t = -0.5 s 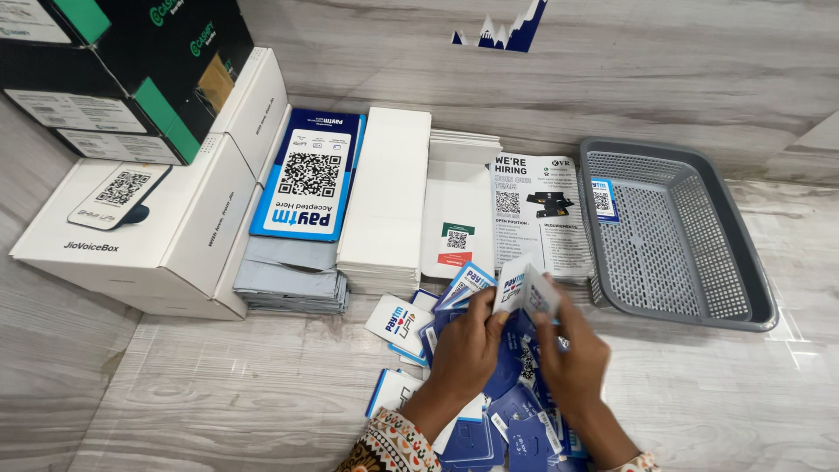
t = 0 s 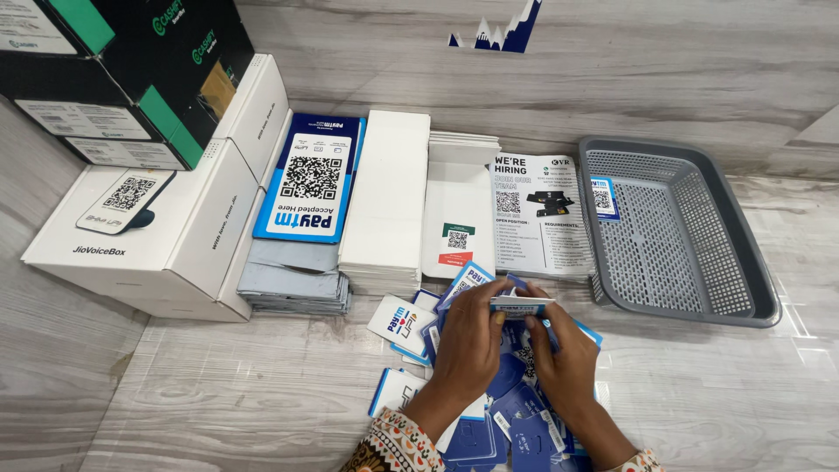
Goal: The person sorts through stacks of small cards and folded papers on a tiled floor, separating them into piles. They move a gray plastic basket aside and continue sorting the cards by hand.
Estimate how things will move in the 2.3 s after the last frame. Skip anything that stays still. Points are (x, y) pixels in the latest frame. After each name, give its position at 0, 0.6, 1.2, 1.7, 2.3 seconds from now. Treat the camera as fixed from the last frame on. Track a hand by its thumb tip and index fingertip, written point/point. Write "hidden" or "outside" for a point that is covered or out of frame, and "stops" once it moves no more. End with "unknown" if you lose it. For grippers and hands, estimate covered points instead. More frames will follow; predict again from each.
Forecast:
small bunch of Paytm QR cards: (520, 305) (567, 280) (611, 206) (612, 202) (611, 213)
left hand: (499, 313)/(500, 284) (510, 312)/(500, 275) (514, 316)/(506, 285) stops
right hand: (527, 316)/(529, 282) (576, 292)/(580, 268) (624, 207)/(635, 196) (602, 223)/(613, 194) (602, 223)/(609, 193)

